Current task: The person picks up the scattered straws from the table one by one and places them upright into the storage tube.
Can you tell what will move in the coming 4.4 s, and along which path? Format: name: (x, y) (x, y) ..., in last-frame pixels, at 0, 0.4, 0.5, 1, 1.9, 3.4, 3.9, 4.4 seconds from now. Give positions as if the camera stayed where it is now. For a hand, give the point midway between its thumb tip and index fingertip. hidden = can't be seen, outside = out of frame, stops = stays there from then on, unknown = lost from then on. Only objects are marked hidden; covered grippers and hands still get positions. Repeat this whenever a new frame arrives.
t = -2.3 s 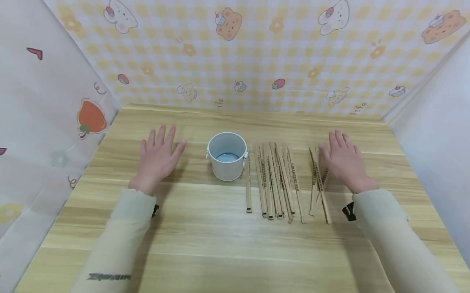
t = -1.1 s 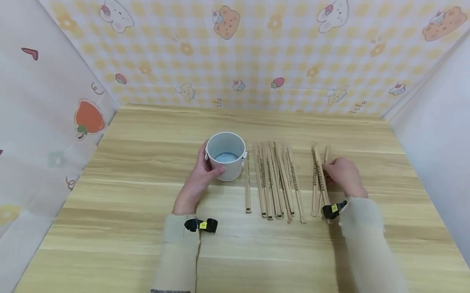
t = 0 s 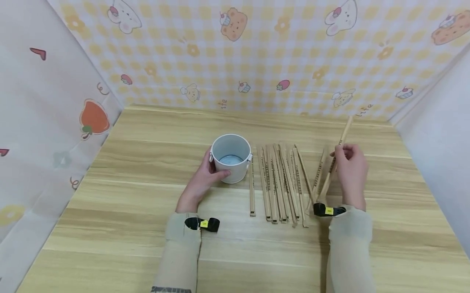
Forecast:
paper-wrapped straw: (334, 161) (339, 134) (341, 119) (299, 103) (235, 131) (225, 133) stops
right hand: (338, 146) (339, 125) (335, 120) (289, 106) (232, 133) (243, 132) (283, 131) (324, 138)

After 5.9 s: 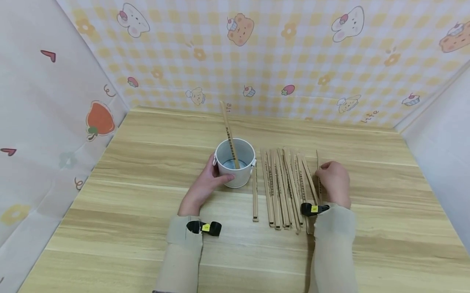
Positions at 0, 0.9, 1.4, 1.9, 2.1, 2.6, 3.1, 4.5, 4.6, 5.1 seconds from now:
paper-wrapped straw: (319, 181) (317, 179) (328, 159) (319, 139) (315, 128) (291, 118) (252, 130) (231, 136) stops
right hand: (319, 171) (320, 175) (330, 148) (326, 125) (321, 118) (293, 113) (252, 124) (240, 134) (242, 132) (261, 132)

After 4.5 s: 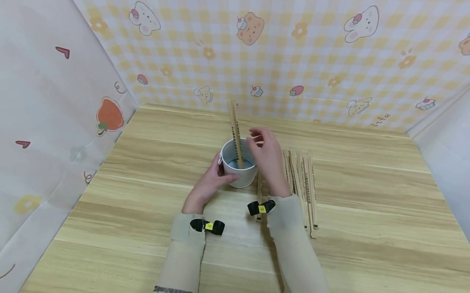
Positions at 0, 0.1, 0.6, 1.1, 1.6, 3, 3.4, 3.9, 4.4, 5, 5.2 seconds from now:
paper-wrapped straw: (313, 191) (313, 191) (313, 191) (313, 191) (313, 191) (310, 185) (315, 184) (324, 177) (321, 147) (304, 112) (295, 109)
right hand: (246, 134) (249, 132) (268, 132) (309, 143) (323, 156) (311, 175) (315, 174) (326, 162) (327, 134) (306, 111) (295, 110)

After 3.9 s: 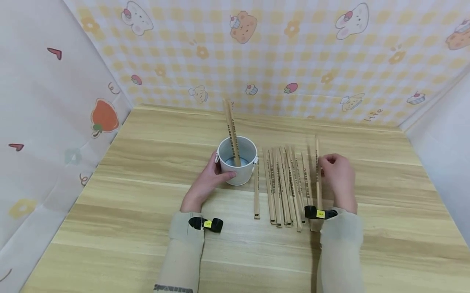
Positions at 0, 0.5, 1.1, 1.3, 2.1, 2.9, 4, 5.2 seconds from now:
paper-wrapped straw: (318, 173) (314, 143) (296, 109) (287, 106) (244, 129) (237, 135) stops
right hand: (320, 158) (320, 130) (298, 108) (288, 107) (245, 126) (240, 133) (300, 136) (304, 167)

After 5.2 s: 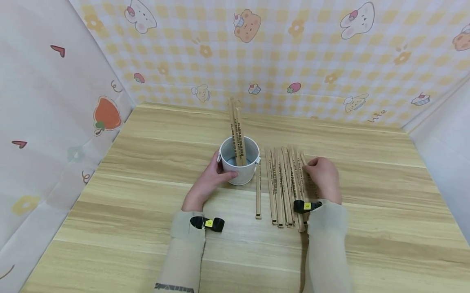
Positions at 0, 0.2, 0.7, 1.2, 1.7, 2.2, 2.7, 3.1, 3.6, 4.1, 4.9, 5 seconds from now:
paper-wrapped straw: (311, 182) (313, 183) (315, 177) (308, 141) (314, 123) (293, 117) (265, 127) (253, 131) (249, 134) (242, 133) stops
right hand: (306, 168) (307, 169) (307, 158) (307, 132) (315, 113) (293, 109) (264, 117) (251, 125) (247, 128) (243, 129) (270, 130) (276, 131)

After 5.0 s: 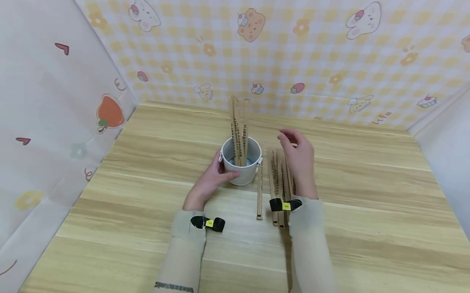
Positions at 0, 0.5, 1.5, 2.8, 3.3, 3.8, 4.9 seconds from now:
paper-wrapped straw: hidden (302, 186) (302, 184) (309, 167) (314, 136) (311, 111) (261, 127)
right hand: (279, 132) (302, 140) (300, 162) (309, 150) (316, 126) (308, 110) (261, 122)

